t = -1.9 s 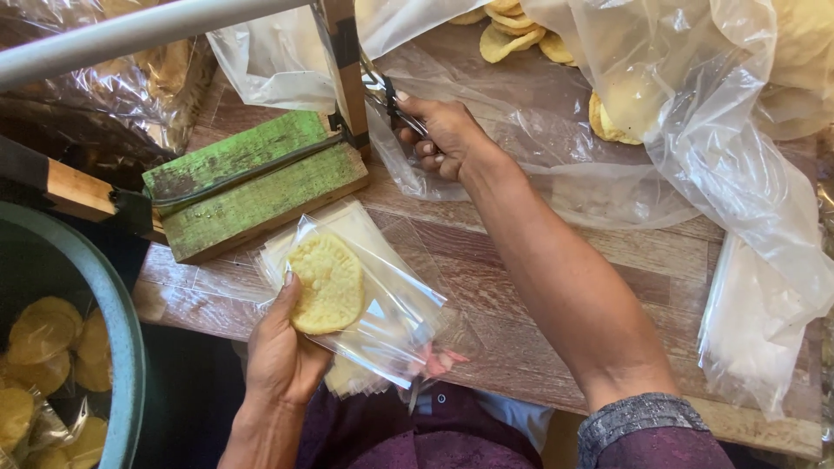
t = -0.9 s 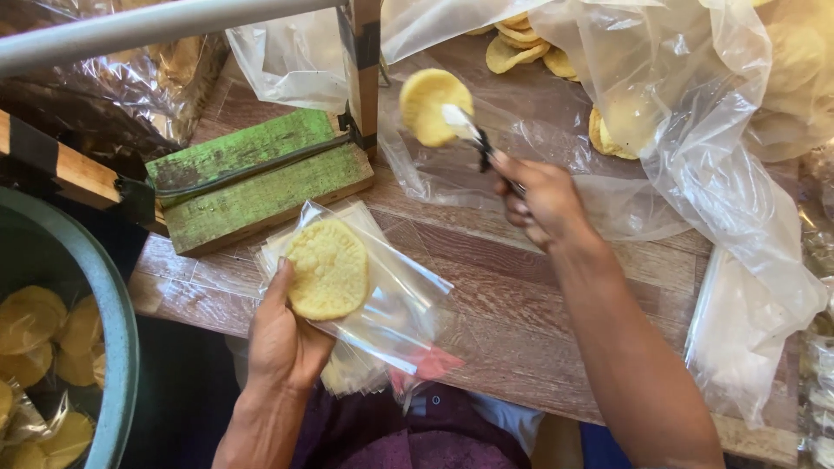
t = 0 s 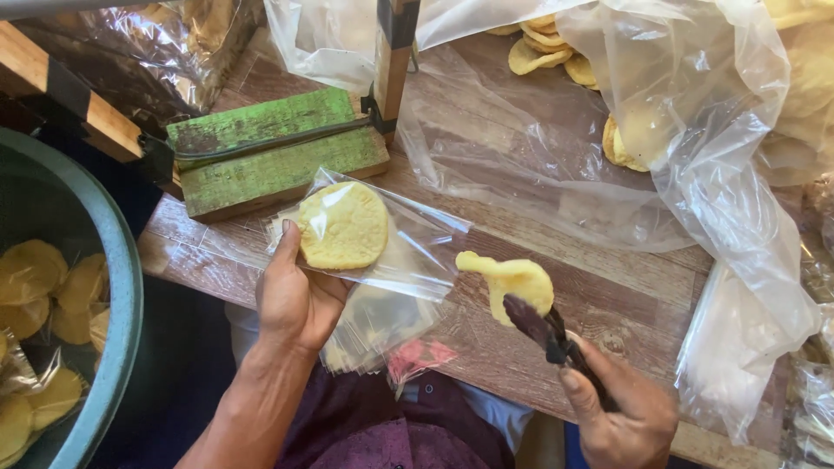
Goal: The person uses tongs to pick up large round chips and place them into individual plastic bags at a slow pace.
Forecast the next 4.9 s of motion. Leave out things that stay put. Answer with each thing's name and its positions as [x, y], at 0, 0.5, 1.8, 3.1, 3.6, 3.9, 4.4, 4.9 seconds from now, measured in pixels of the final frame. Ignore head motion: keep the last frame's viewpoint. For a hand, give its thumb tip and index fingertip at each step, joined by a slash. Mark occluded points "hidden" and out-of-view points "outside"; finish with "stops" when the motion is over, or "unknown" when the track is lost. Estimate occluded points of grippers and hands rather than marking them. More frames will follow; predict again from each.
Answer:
metal tongs with black band: [555, 341] [533, 351] [495, 321] [425, 311] [423, 306] [416, 307] [429, 311] [468, 314]
small clear plastic bag with chips: [371, 238] [373, 245] [396, 253] [345, 246] [347, 245] [344, 246] [332, 236] [335, 224]
curled yellow chip: [515, 285] [467, 303] [430, 273] [368, 253] [369, 251] [365, 250] [351, 240] [355, 234]
left hand: [289, 226]/[328, 204] [297, 224]/[336, 214] [325, 225]/[356, 223] [292, 236]/[307, 181] [301, 235]/[323, 182] [298, 237]/[321, 183] [315, 237]/[325, 180] [281, 212]/[327, 182]
right hand: [566, 371]/[582, 339] [549, 367]/[568, 352] [507, 339]/[522, 315] [438, 334]/[457, 308] [431, 330]/[452, 305] [427, 331]/[449, 307] [444, 336]/[466, 297] [487, 334]/[466, 325]

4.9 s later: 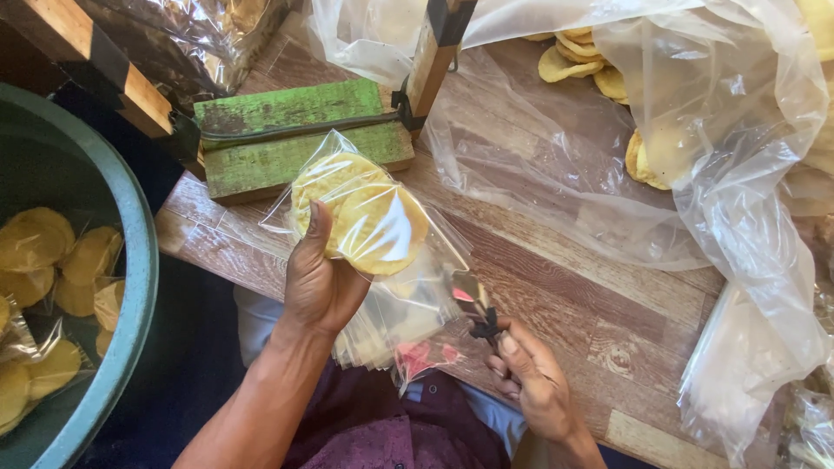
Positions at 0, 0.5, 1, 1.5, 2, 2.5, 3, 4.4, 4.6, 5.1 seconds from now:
metal tongs with black band: [485, 320] [530, 308] [563, 301] [541, 273] [457, 369] [520, 324] [514, 319] [505, 342] [494, 339] [468, 329]
small clear plastic bag with chips: [365, 219] [376, 225] [391, 227] [414, 249] [411, 264] [383, 229] [389, 237] [377, 230] [370, 226] [370, 228]
curled yellow chip: [383, 231] [399, 237] [404, 234] [432, 263] [430, 284] [412, 250] [417, 257] [407, 246] [397, 243] [402, 251]
left hand: [314, 203]/[358, 175] [382, 244]/[370, 195] [372, 244]/[376, 192] [408, 270]/[419, 219] [419, 244]/[436, 232] [372, 216]/[380, 183] [381, 245]/[385, 197] [352, 221]/[371, 194] [344, 216]/[357, 191] [352, 224]/[366, 204]
right hand: [503, 342]/[481, 331] [534, 338]/[499, 318] [502, 316]/[498, 302] [480, 288]/[475, 294] [461, 330]/[457, 313] [526, 361]/[484, 330] [532, 356]/[516, 339] [521, 381]/[515, 348] [514, 375]/[511, 348] [481, 358]/[483, 326]

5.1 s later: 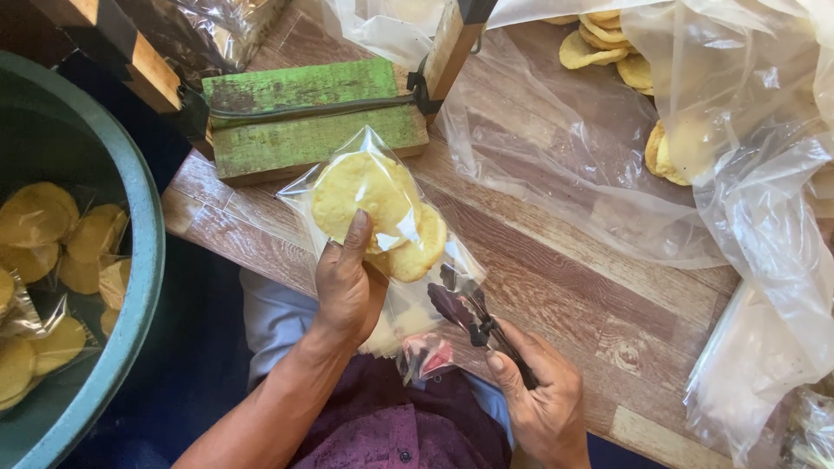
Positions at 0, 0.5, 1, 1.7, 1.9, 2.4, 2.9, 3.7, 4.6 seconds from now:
metal tongs with black band: [480, 326] [471, 320] [469, 316] [475, 314] [476, 312] [477, 317] [476, 317] [516, 330] [510, 330]
small clear plastic bag with chips: [382, 219] [384, 219] [396, 226] [414, 234] [412, 232] [399, 223] [399, 218] [400, 219] [390, 227]
curled yellow chip: [414, 244] [419, 241] [441, 248] [457, 255] [456, 252] [447, 245] [448, 244] [437, 244] [426, 253]
left hand: [364, 214]/[378, 194] [379, 227]/[368, 191] [389, 241]/[381, 202] [386, 236]/[394, 213] [383, 234]/[388, 205] [363, 226]/[366, 197] [355, 216]/[360, 184] [351, 214]/[346, 176] [348, 207]/[353, 185]
right hand: [493, 355]/[495, 322] [489, 350]/[486, 320] [484, 344]/[484, 314] [489, 343]/[494, 314] [488, 341]/[490, 312] [490, 349]/[495, 318] [491, 349]/[495, 323] [520, 370]/[536, 327] [516, 365]/[529, 321]

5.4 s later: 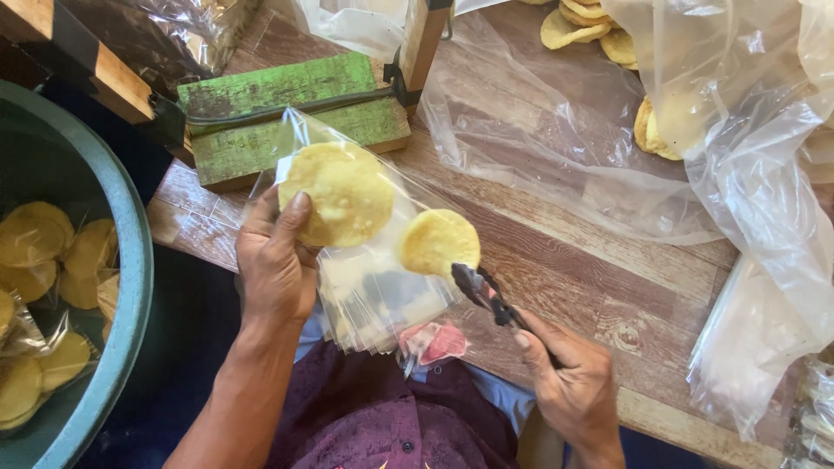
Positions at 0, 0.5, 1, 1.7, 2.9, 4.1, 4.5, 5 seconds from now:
metal tongs with black band: [498, 306] [586, 177] [607, 78] [586, 15] [597, 339] [479, 305] [462, 298] [626, 110]
small clear plastic bag with chips: [354, 202] [371, 226] [390, 242] [393, 251] [381, 213] [399, 233] [381, 228] [362, 221]
curled yellow chip: [439, 242] [544, 133] [550, 127] stops
large round yellow chip: hidden hidden hidden hidden [538, 262] [431, 244] [411, 236] [376, 233]
left hand: [303, 198]/[297, 176] [317, 218]/[315, 202] [339, 236]/[335, 217] [347, 241]/[349, 220] [323, 207]/[336, 189] [341, 211]/[358, 175] [361, 232]/[373, 197] [331, 219]/[333, 184]
right hand: [518, 339]/[517, 310] [599, 207]/[592, 213] [596, 100]/[620, 99] [573, 34]/[612, 12] [626, 375]/[624, 337] [505, 335]/[499, 309] [487, 329]/[479, 301] [649, 132]/[632, 152]

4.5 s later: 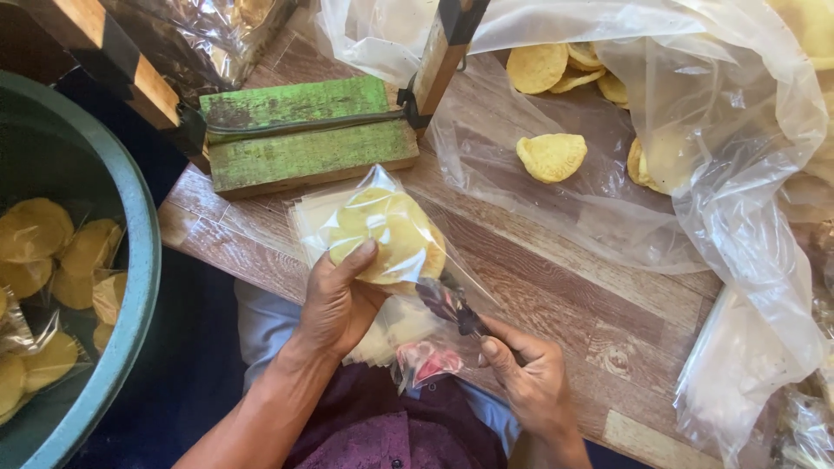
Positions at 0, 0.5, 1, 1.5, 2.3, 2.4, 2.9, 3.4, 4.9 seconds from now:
metal tongs with black band: [463, 314] [623, 146] [567, 92] [582, 209] [516, 324] [508, 320] [482, 313] [569, 287] [570, 298]
small clear plastic bag with chips: [391, 242] [373, 234] [378, 244] [364, 225] [384, 230] [388, 230] [387, 235] [379, 239] [448, 249]
large round yellow chip: [420, 251] [385, 247] [394, 254] [380, 232] [401, 237] [411, 241] [417, 258] [383, 239] hidden
round golden chip: [537, 66] [537, 66] [534, 64] [532, 148] [461, 268] [454, 267] [434, 273] [411, 258] hidden
left hand: [373, 245]/[383, 212] [344, 231]/[347, 198] [347, 236]/[358, 212] [303, 212]/[337, 186] [319, 220]/[349, 184] [327, 226]/[356, 189] [355, 242]/[380, 203] [338, 223]/[359, 191] [382, 296]/[387, 273]
right hand: [487, 345]/[478, 318] [643, 167]/[627, 184] [586, 101]/[582, 125] [599, 243]/[602, 221] [535, 360]/[544, 328] [526, 354]/[529, 326] [505, 337]/[493, 316] [584, 323]/[589, 294] [513, 216]/[512, 210]

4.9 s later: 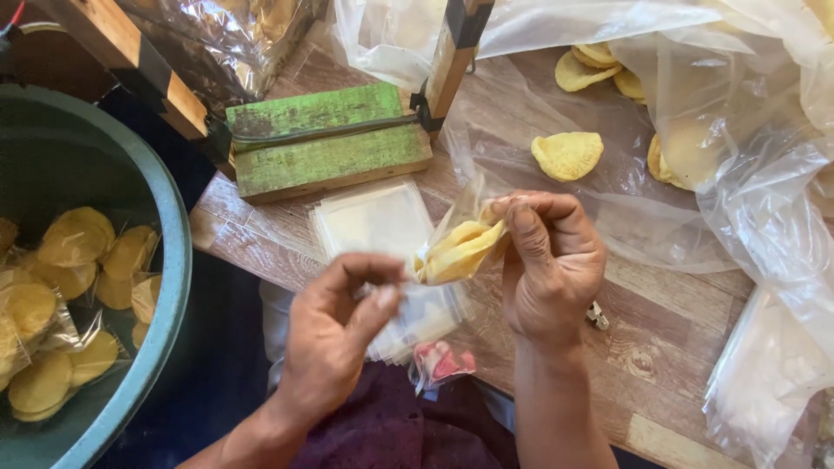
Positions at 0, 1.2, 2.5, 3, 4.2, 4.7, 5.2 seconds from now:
small clear plastic bag with chips: [459, 248] [453, 252] [446, 255] [433, 252] [417, 229] [377, 175] [346, 164]
left hand: [395, 294]/[400, 271] [429, 231]/[401, 177] [420, 201]/[426, 197] [398, 193]/[383, 174] [378, 203]/[382, 180] [336, 145]/[330, 149] [275, 92]/[288, 105]
right hand: [522, 213]/[521, 208] [513, 209]/[507, 216] [518, 209]/[512, 215] [511, 211]/[530, 208] [470, 213]/[474, 183] [431, 153]/[432, 149] [413, 90]/[409, 99]

